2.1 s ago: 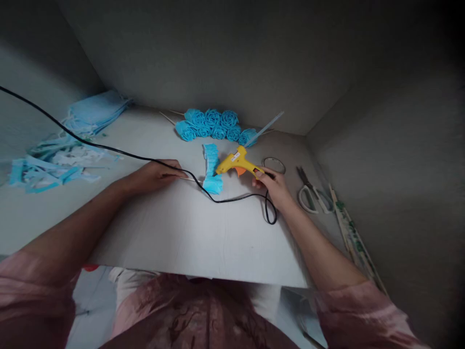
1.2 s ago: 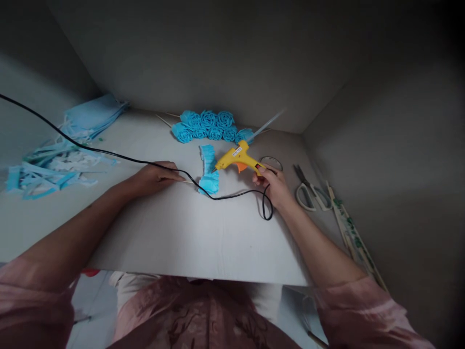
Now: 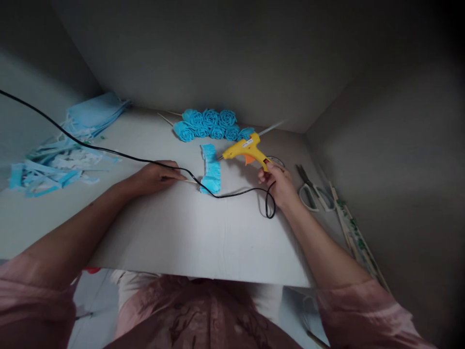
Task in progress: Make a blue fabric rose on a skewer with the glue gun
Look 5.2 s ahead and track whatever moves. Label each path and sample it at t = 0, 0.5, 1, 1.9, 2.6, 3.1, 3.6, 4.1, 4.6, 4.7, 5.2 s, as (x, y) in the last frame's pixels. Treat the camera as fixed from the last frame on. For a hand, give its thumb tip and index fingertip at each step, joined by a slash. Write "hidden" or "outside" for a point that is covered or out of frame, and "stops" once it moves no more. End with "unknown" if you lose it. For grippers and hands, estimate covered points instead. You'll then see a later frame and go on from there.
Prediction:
yellow hot glue gun: (248, 147) (238, 157) (243, 150) (237, 156) (242, 152) (242, 150) (237, 154) (240, 150) (241, 148) (236, 152) (237, 153)
right hand: (263, 162)/(261, 167) (255, 169)/(253, 170) (258, 166)/(254, 167) (254, 169)/(252, 168) (259, 164)/(258, 168) (256, 166)/(254, 166) (253, 167)/(251, 166) (253, 167)/(250, 165) (253, 167)/(249, 163) (250, 169)/(246, 165) (248, 171)/(247, 174)

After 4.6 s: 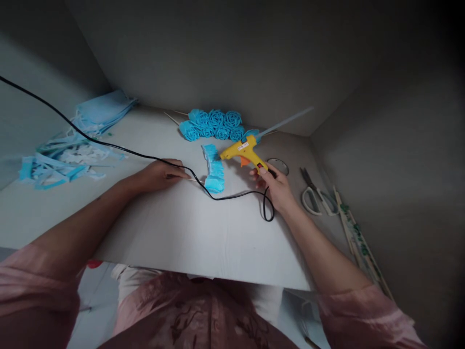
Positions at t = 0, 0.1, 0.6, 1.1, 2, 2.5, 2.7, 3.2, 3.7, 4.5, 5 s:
yellow hot glue gun: (246, 149) (241, 153) (242, 154) (288, 94) (243, 149) (240, 151) (249, 140) (242, 146) (240, 148) (243, 145) (250, 140)
right hand: (258, 168)/(253, 164) (254, 170)/(250, 166) (253, 173)/(251, 175) (302, 123)/(275, 134) (254, 162)/(252, 169) (249, 163)/(249, 169) (266, 155)/(255, 159) (251, 159)/(248, 165) (250, 160)/(246, 166) (258, 157)/(248, 163) (264, 155)/(253, 160)

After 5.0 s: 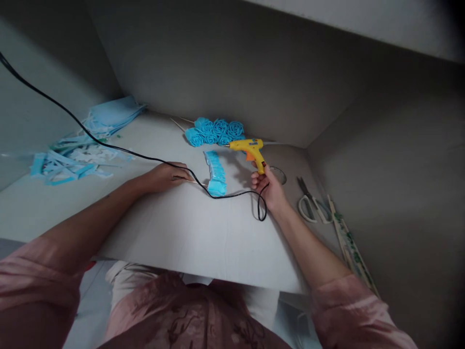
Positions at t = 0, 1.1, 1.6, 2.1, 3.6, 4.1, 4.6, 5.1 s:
yellow hot glue gun: (251, 148) (245, 158) (242, 161) (247, 156) (247, 158) (242, 162) stops
right hand: (265, 163)/(254, 168) (260, 169)/(260, 173) (255, 171)/(256, 173) (262, 168)/(259, 172) (263, 163)/(259, 170) (256, 171)/(254, 173) stops

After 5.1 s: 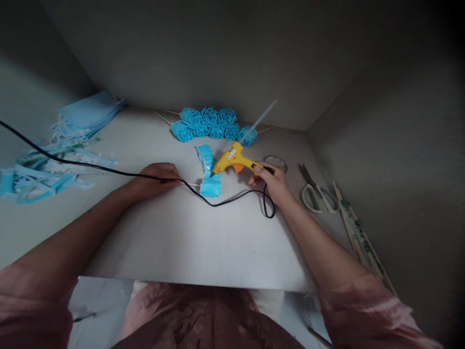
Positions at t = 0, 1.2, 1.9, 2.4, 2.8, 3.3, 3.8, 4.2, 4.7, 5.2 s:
yellow hot glue gun: (234, 156) (244, 147) (242, 149) (234, 157) (247, 145) (239, 152) (235, 154) (240, 149) stops
right hand: (252, 166)/(250, 167) (265, 157)/(262, 168) (261, 160)/(258, 167) (254, 164)/(251, 168) (269, 156)/(262, 166) (257, 161)/(255, 167) (254, 163)/(252, 166) (261, 158)/(257, 166) (254, 160)/(252, 163) (254, 160)/(250, 164)

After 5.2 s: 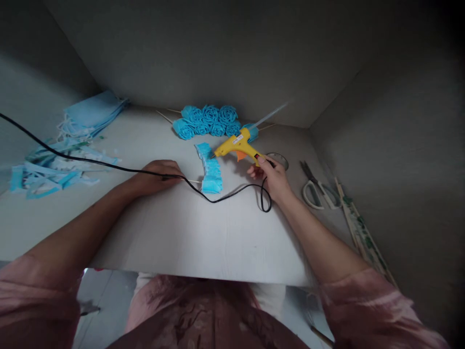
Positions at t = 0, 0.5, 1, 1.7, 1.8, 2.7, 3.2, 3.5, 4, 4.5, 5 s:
yellow hot glue gun: (239, 143) (236, 148) (251, 134) (243, 133) (238, 148) (238, 148) (234, 150) (234, 150) (241, 143) (237, 145) (237, 145)
right hand: (254, 156)/(251, 161) (249, 159)/(246, 161) (270, 148)/(258, 158) (272, 143)/(259, 158) (257, 153)/(255, 162) (254, 160)/(250, 163) (251, 161)/(248, 164) (249, 162)/(246, 163) (262, 153)/(254, 162) (252, 158)/(248, 162) (251, 158)/(245, 161)

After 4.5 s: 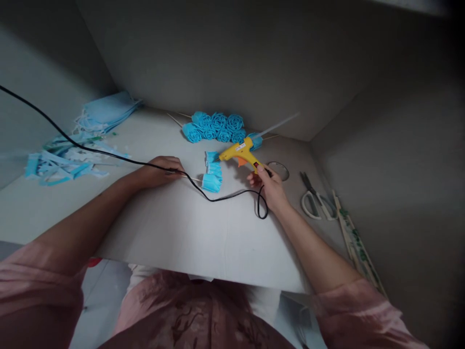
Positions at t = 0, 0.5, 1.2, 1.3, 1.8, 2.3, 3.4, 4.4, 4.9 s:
right hand: (257, 164)/(252, 168) (256, 165)/(249, 167) (248, 169)/(245, 168) (248, 169)/(244, 169) (248, 169)/(245, 167) (266, 159)/(261, 168) (253, 168)/(248, 168) (262, 161)/(259, 167) (255, 164)/(250, 167)

